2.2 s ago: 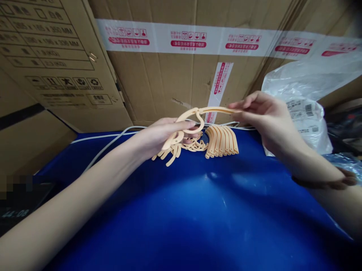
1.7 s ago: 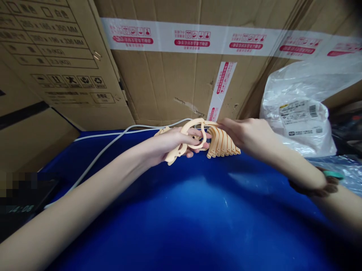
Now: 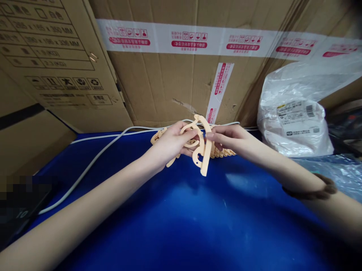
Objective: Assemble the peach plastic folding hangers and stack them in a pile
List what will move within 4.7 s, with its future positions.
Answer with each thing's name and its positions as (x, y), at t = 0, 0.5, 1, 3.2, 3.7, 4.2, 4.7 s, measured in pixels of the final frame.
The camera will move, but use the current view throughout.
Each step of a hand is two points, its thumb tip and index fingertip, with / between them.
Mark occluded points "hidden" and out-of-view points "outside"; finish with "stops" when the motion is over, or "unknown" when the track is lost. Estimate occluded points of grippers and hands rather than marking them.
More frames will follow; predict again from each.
peach plastic hanger hook: (191, 129) (197, 141) (199, 133) hidden hidden hidden hidden
peach plastic hanger arm: (208, 142) (225, 116) (329, 111) (235, 140) stops
peach hanger end piece with clip: (199, 156) (238, 162) (249, 133) (149, 147) (148, 150) (148, 152) (148, 156)
left hand: (198, 128)/(198, 132) (201, 118)/(192, 140) (200, 128)/(198, 139) (151, 138)/(144, 141) (156, 140)/(152, 138) (151, 137)/(150, 136) (204, 192)/(202, 171)
right hand: (208, 131)/(214, 144) (232, 122)/(225, 125) (234, 110)/(218, 116) (239, 143)/(233, 142) (237, 146)/(229, 144) (234, 170)/(236, 175) (215, 191)/(206, 179)

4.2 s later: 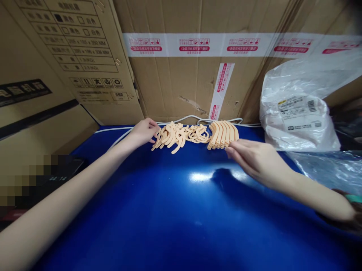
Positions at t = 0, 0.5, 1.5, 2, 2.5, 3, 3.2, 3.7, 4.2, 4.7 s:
peach plastic hanger hook: hidden hidden hidden hidden hidden hidden hidden hidden (208, 139) (198, 135)
left hand: (159, 128)/(158, 127) (202, 171)/(202, 156) (204, 183)/(199, 159) unknown
right hand: (229, 152)/(231, 159) (212, 172)/(205, 163) (209, 180)/(202, 159) (210, 178)/(203, 160) (210, 179)/(202, 160) (210, 179)/(202, 160) (210, 178)/(202, 161) (210, 178)/(202, 161) (204, 140)/(208, 139) (195, 134)/(200, 134)

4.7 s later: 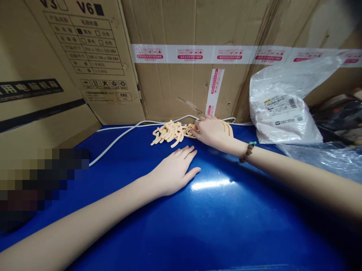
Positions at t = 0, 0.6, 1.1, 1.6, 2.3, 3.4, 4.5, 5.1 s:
peach plastic hanger hook: (195, 129) (207, 109) (210, 156) (214, 159) (209, 151) (207, 155) (203, 151) (189, 138)
peach plastic hanger arm: (229, 130) (229, 130) (229, 130) (229, 130) (229, 130) (227, 130) (235, 119) (206, 183)
peach plastic hanger arm: (231, 130) (231, 130) (231, 130) (231, 130) (231, 130) (231, 130) (238, 119) (213, 185)
right hand: (192, 128)/(197, 129) (205, 117)/(209, 120) (215, 161)/(218, 161) (219, 158)/(220, 158) (238, 114)/(237, 117) (220, 124)/(230, 128) (228, 110)/(235, 120) (203, 168)/(205, 165)

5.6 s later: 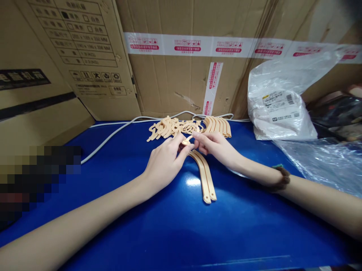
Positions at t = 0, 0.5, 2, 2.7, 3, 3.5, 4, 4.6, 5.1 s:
peach plastic hanger hook: (192, 135) (204, 133) (207, 128) (205, 132) stops
peach plastic hanger arm: (202, 173) (202, 174) (181, 156) (166, 158) (166, 158) (171, 154) (170, 153) (171, 150) (171, 149)
left hand: (191, 145)/(186, 150) (194, 154)/(189, 156) (184, 159)/(190, 152) (189, 158)/(186, 161) (186, 152)/(186, 153) (189, 146)/(183, 154) (189, 150)/(184, 157) (190, 149)/(188, 153) (190, 149)/(189, 152)
right hand: (192, 132)/(198, 150) (199, 133)/(204, 141) (200, 133)/(204, 139) (197, 139)/(199, 140) (196, 142)/(198, 134) (198, 139)/(197, 131) stops

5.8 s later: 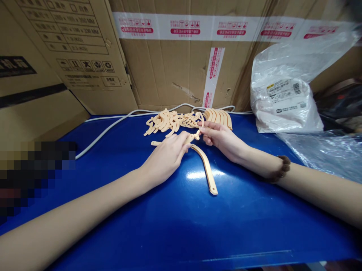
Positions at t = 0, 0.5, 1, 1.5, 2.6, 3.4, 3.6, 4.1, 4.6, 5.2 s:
right hand: (198, 129)/(197, 127) (198, 131)/(197, 129) (197, 132)/(198, 128) (197, 133)/(198, 126) (198, 131)/(196, 126) (197, 132)/(197, 127) (198, 132)/(198, 127) (199, 130)/(203, 125) (199, 131)/(204, 125) (200, 132)/(203, 121)

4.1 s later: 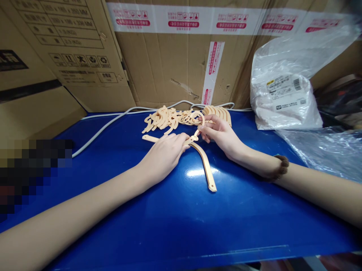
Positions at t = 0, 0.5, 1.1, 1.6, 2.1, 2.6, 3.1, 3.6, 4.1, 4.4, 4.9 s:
peach plastic hanger hook: (202, 122) (203, 122) (204, 122) (204, 123) (204, 123) (203, 123) (199, 122) (188, 124) stops
peach plastic hanger arm: (165, 140) (165, 140) (165, 140) (165, 140) (165, 141) (163, 140) (162, 152) (169, 166) stops
peach plastic hanger arm: (205, 161) (205, 161) (205, 161) (205, 161) (205, 161) (205, 161) (205, 161) (221, 159) (219, 146) (217, 152) (216, 154)
left hand: (188, 145)/(188, 146) (188, 146)/(189, 146) (190, 146)/(188, 147) (189, 147)/(192, 139) (188, 147)/(191, 139) (188, 145)/(191, 140) (192, 143)/(191, 148) (193, 142)/(191, 144) (192, 141)/(196, 138) (193, 142)/(198, 142) (193, 143)/(198, 143)
right hand: (197, 127)/(201, 121) (197, 127)/(202, 121) (199, 129)/(202, 117) (198, 129)/(199, 118) (198, 129)/(201, 120) (195, 130)/(202, 121) (192, 131)/(195, 119) (206, 152)/(209, 152) (209, 141)/(207, 145) (209, 145)/(210, 152) (203, 150)/(204, 152)

